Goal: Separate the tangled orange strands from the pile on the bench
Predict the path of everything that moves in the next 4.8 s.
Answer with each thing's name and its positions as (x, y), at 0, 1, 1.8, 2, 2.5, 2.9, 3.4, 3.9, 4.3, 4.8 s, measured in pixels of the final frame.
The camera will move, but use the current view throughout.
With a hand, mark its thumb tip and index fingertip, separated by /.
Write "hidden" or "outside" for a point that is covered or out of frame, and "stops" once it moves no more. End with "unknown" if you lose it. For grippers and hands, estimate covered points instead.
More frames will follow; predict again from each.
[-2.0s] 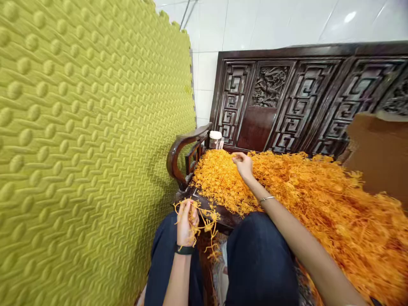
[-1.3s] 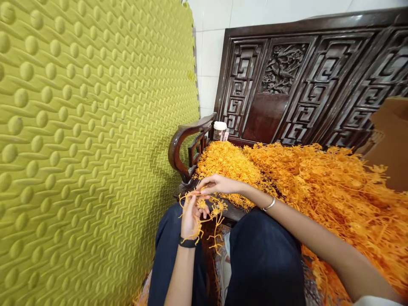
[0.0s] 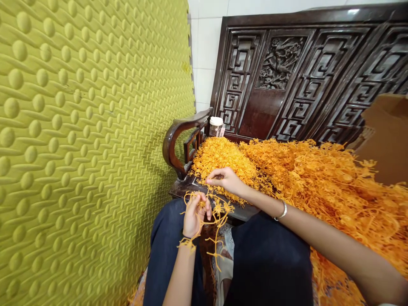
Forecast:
thin orange branching strand: (209, 214) (210, 214) (203, 211) (207, 209) (209, 209) (210, 211) (215, 216) (218, 212) (215, 216) (208, 214)
left hand: (199, 195)/(203, 201) (207, 189)/(208, 193) (200, 197)/(199, 185) (204, 196)/(202, 193) (205, 195)/(203, 198) (207, 193)/(207, 195) (217, 199)/(213, 202) (217, 196)/(217, 203) (211, 194)/(211, 204) (196, 193)/(197, 209)
right hand: (205, 183)/(207, 184) (208, 168)/(209, 170) (231, 157)/(231, 152) (236, 154)/(240, 153) (215, 172)/(213, 177) (208, 188)/(210, 187) (206, 196)/(211, 198) (214, 191)/(215, 188) (232, 150)/(235, 150) (231, 158)/(233, 146)

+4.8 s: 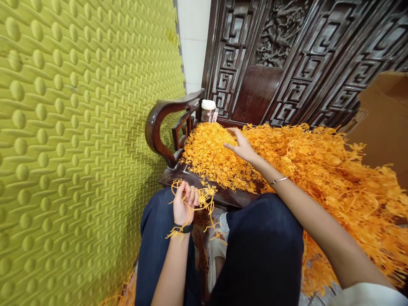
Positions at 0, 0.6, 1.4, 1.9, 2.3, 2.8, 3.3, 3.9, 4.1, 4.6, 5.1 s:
thin orange branching strand: (198, 202) (199, 199) (202, 206) (203, 203) (201, 204) (201, 206) (197, 212) (193, 215) (200, 214) (199, 205) (199, 206)
left hand: (185, 182)/(186, 198) (194, 184)/(187, 173) (202, 187)/(197, 175) (203, 186)/(194, 172) (202, 185)/(196, 178) (204, 188)/(199, 179) (202, 192)/(199, 187) (196, 195)/(193, 188) (201, 196)/(198, 190) (192, 185)/(197, 182) (195, 185)/(194, 177)
right hand: (222, 144)/(225, 131) (203, 178)/(201, 174) (211, 182)/(204, 178) (207, 179)/(205, 177) (204, 180)/(200, 181) (203, 182)/(203, 181) (204, 189)/(206, 188) (204, 189)/(205, 189) (204, 161)/(203, 160) (222, 139)/(228, 125) (203, 192)/(199, 188)

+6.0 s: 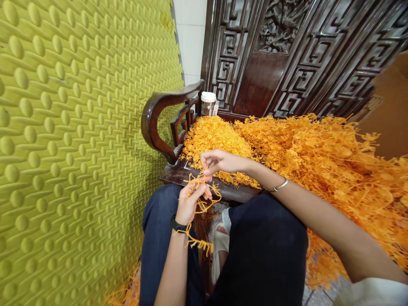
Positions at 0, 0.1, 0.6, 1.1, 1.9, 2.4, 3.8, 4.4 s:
thin orange branching strand: (203, 202) (202, 204) (201, 195) (197, 196) (187, 199) (193, 195) stops
left hand: (206, 186)/(209, 181) (205, 186)/(207, 181) (197, 178)/(202, 169) (192, 180)/(196, 173) (175, 182)/(186, 182) (193, 181)/(193, 188) (194, 175)/(196, 180) (181, 179)/(192, 171)
right hand: (205, 175)/(208, 170) (204, 174)/(208, 169) (197, 165)/(202, 163) (201, 144)/(199, 143) (201, 155)/(199, 161) (206, 169)/(202, 166) (191, 166)/(189, 167) (232, 126)/(230, 124)

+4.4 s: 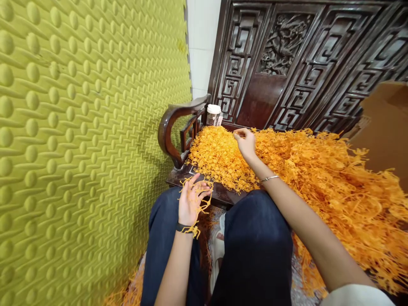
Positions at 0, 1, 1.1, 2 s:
thin orange branching strand: (198, 200) (195, 208) (194, 208) (209, 215)
left hand: (188, 181)/(198, 175) (162, 191)/(192, 176) (164, 189)/(193, 174) (223, 216)/(221, 199)
right hand: (235, 137)/(234, 135) (245, 143)/(245, 130) (244, 143)/(244, 130) (238, 139)/(231, 139)

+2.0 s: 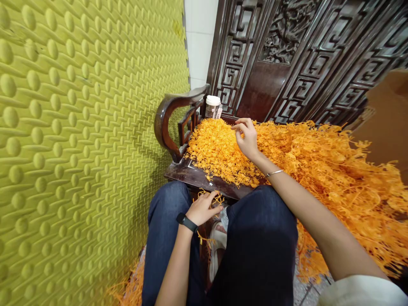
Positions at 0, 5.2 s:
left hand: (223, 209)/(221, 192) (216, 185)/(216, 177)
right hand: (239, 131)/(232, 131) (298, 152)/(308, 138)

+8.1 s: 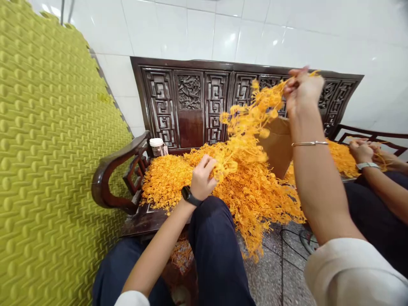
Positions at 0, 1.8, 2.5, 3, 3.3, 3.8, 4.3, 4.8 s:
bushy orange branching strand: (250, 123) hidden (154, 193) (177, 137) (158, 201) (151, 240) (156, 227) (157, 236)
right hand: (310, 52)/(288, 73) (230, 167)/(228, 154) (175, 186)/(166, 160) (183, 150)/(178, 148) (159, 198)/(149, 186) (152, 223)/(153, 217) (158, 204)/(155, 203) (159, 227)/(159, 223)

